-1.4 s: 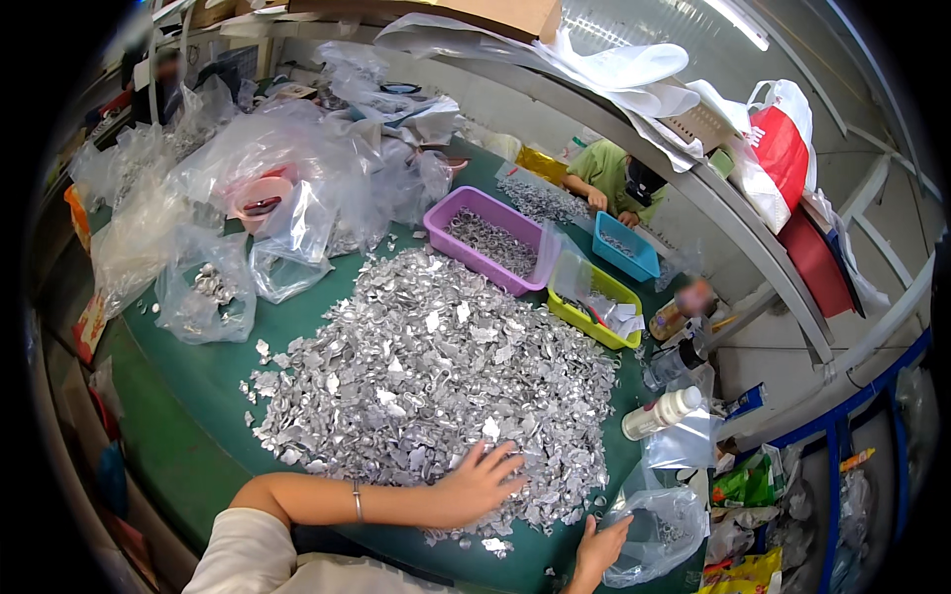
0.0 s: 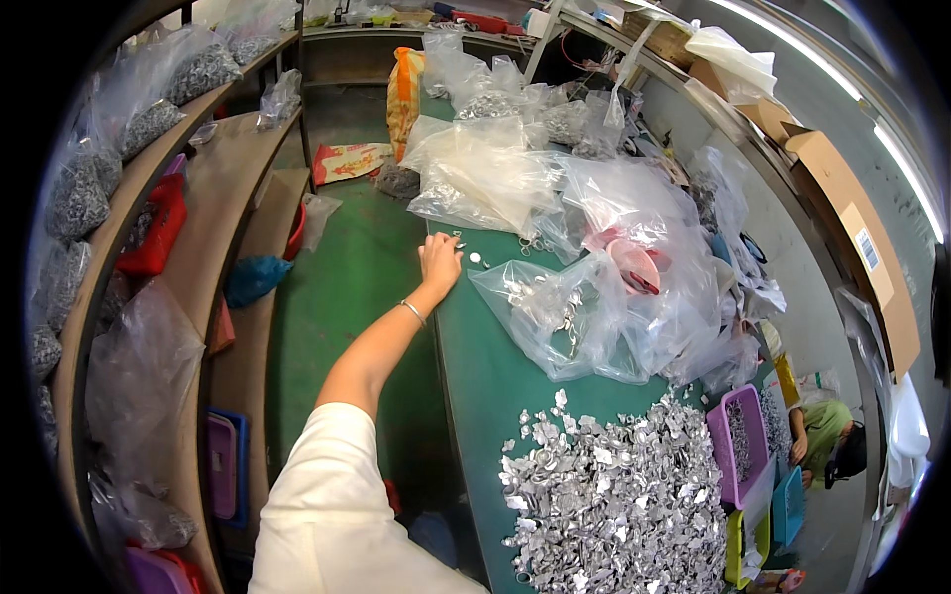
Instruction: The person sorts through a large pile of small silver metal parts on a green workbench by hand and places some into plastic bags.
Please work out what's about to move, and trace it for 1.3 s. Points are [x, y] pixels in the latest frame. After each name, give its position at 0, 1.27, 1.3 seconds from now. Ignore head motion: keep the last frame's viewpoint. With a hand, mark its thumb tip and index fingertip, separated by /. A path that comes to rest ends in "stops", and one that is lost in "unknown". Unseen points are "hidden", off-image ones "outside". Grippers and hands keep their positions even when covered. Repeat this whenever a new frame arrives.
small round silver metal part: [475, 257] [491, 242] [499, 239]
left hand: [459, 255]/[459, 240] [493, 251]/[493, 252] [500, 252]/[501, 255]

